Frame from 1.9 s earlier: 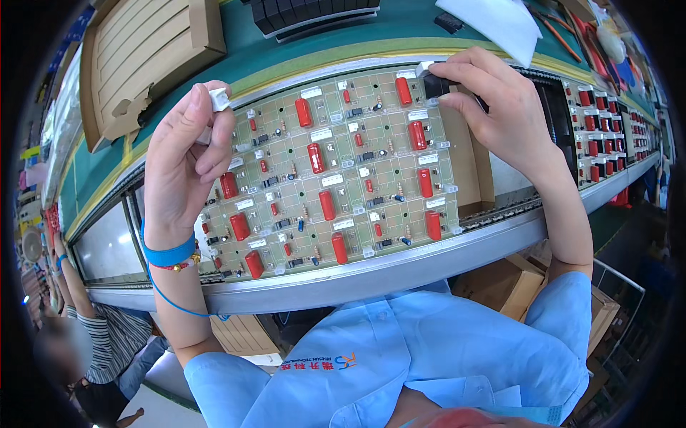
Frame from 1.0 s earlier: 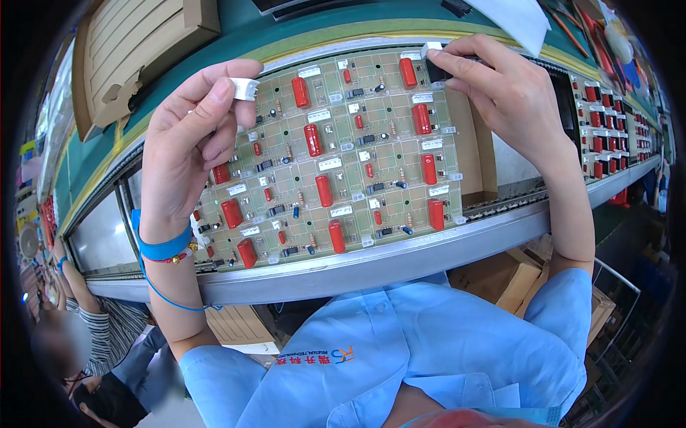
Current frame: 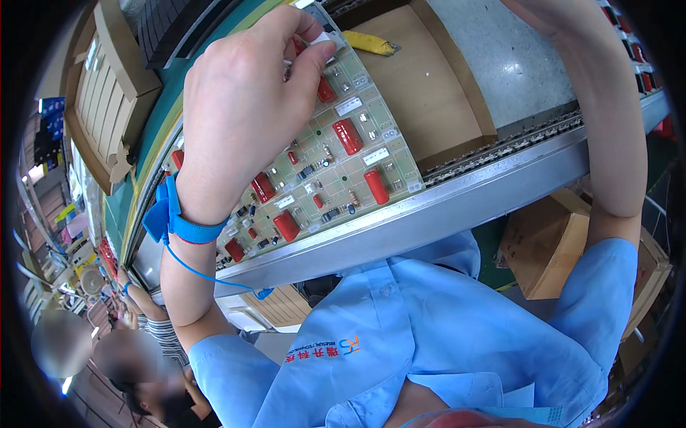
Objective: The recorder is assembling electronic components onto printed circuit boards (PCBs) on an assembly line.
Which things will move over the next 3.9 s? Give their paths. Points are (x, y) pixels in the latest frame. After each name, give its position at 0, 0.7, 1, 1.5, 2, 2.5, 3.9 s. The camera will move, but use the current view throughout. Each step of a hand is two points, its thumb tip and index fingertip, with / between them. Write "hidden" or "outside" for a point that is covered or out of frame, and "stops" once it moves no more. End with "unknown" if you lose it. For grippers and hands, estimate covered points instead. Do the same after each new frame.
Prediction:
white ceramic resistor: (325, 45) (333, 39) (319, 23) (310, 35) (304, 9) (304, 2) (329, 43)
white ceramic resistor: (248, 68) (240, 57) (237, 53) hidden hidden hidden hidden
left hand: (323, 52)/(309, 38) (329, 43)/(309, 26) (295, 17)/(287, 20) (276, 26)/(297, 40) (261, 11)/(282, 19) (261, 4)/(279, 6) (317, 45)/(298, 27)
right hand: outside (387, 33)/(407, 42) (351, 25)/(375, 26) (349, 25)/(383, 16) (355, 21)/(370, 12) (346, 5)/outside unknown

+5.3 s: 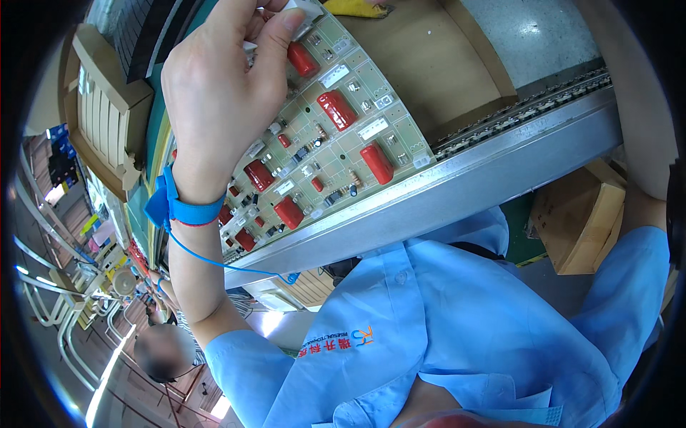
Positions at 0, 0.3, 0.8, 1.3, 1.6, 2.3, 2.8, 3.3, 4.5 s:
black box relay: hidden hidden hidden outside (321, 2) (316, 30) (314, 34) (307, 36) (307, 36)
white ceramic resistor: hidden hidden hidden (179, 157) (167, 166) (179, 167) (183, 159) (204, 144) (349, 57)
left hand: (291, 20)/(277, 2) (289, 20)/(274, 1) (292, 33)/(276, 0) (219, 109)/(213, 88) (195, 147)/(190, 122) (187, 165)/(190, 130) (193, 161)/(194, 126) (200, 148)/(209, 116) (331, 62)/(338, 40)
right hand: outside outside outside outside (369, 9)/outside (367, 22)/outside (366, 23)/outside outside outside

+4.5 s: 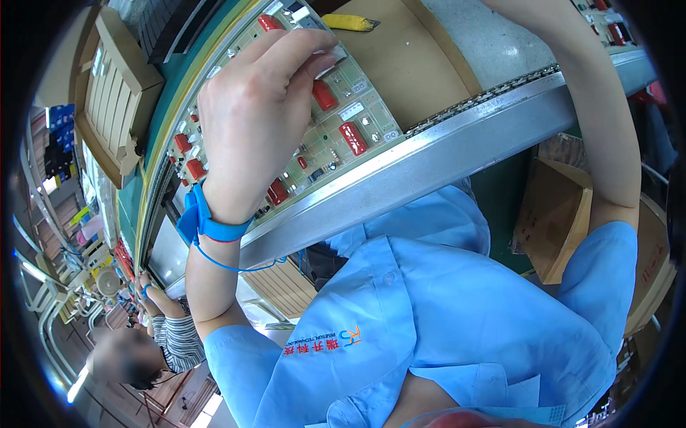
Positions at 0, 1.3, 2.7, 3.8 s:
black box relay: hidden hidden outside (341, 32)
left hand: (319, 60)/(325, 43) (246, 100)/(240, 76) (231, 117)/(226, 109) (213, 128)/(209, 114)
right hand: outside (390, 66)/(356, 63) outside (331, 6)/(329, 22)

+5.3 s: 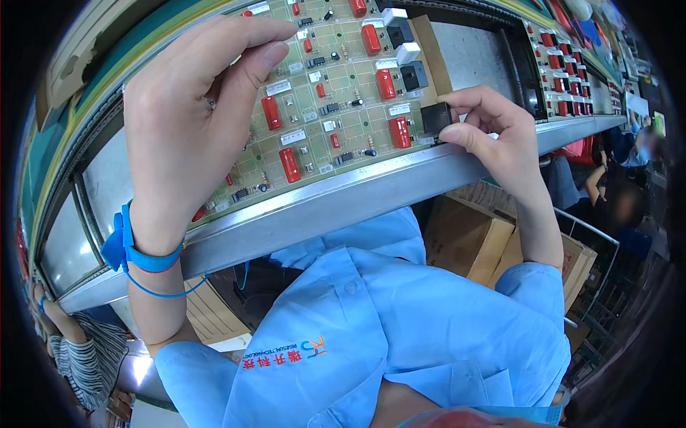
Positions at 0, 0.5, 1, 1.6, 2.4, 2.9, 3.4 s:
white ceramic resistor: hidden hidden hidden hidden hidden outside (461, 91)
right hand: (443, 130)/(444, 102) (436, 142)/(440, 113) (438, 143)/(436, 108) outside outside outside outside

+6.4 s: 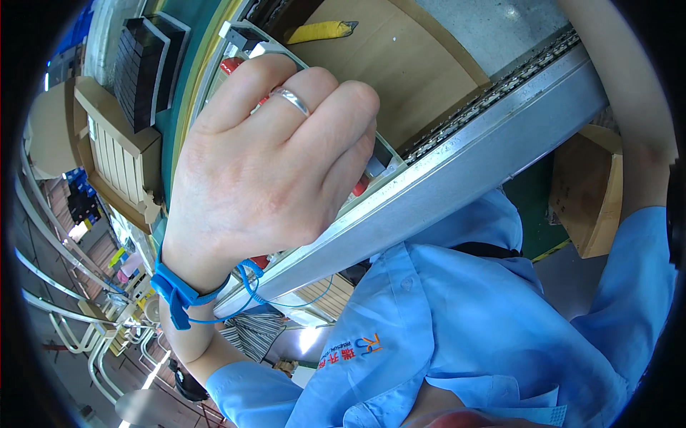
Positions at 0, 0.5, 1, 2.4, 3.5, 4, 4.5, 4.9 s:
bunch of white ceramic resistors: (89, 131) (89, 131) (89, 131) (92, 125) (106, 212) (117, 251) (132, 288) (146, 315)
left hand: (321, 153)/(363, 111) (202, 212)/(195, 160) (150, 371)/(141, 372) (101, 108)/(90, 111) (107, 215)/(106, 213) (110, 301)/(103, 304) (139, 238)/(140, 240) (134, 315)/(136, 313)

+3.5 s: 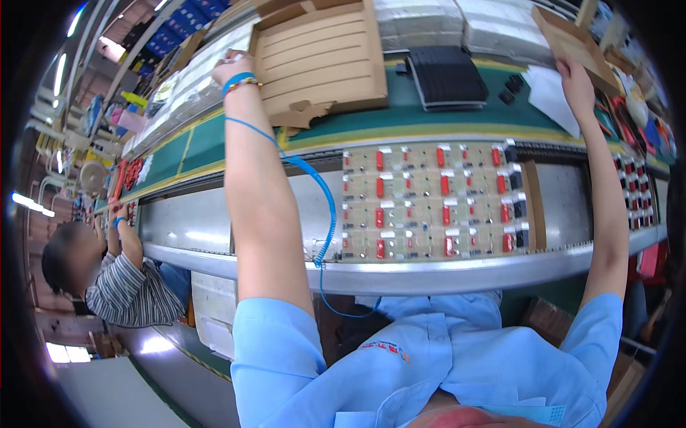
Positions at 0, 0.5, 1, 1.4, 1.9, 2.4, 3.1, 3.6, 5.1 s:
black box relay: hidden hidden hidden hidden (531, 119) (534, 115) (528, 133) (526, 139) (493, 136)
bunch of white ceramic resistors: (232, 57) (197, 84) (163, 118) (138, 149) (306, 134) (421, 120) (457, 134) (460, 135) (358, 149)
left hand: (218, 59)/(218, 57) (107, 101)/(100, 93) (201, 109)/(200, 112) (118, 137)/(123, 140) (319, 102)/(325, 97) (430, 132)/(429, 124) (452, 138)/(456, 133) (455, 136)/(457, 128) (365, 150)/(366, 142)
right hand: (558, 60)/(560, 56) (536, 97)/(533, 97) (542, 112)/(539, 107) (542, 112)/(535, 95) (531, 109)/(521, 104) (536, 110)/(527, 104) (521, 123)/(520, 121) (524, 134)/(521, 127) (480, 138)/(476, 134)

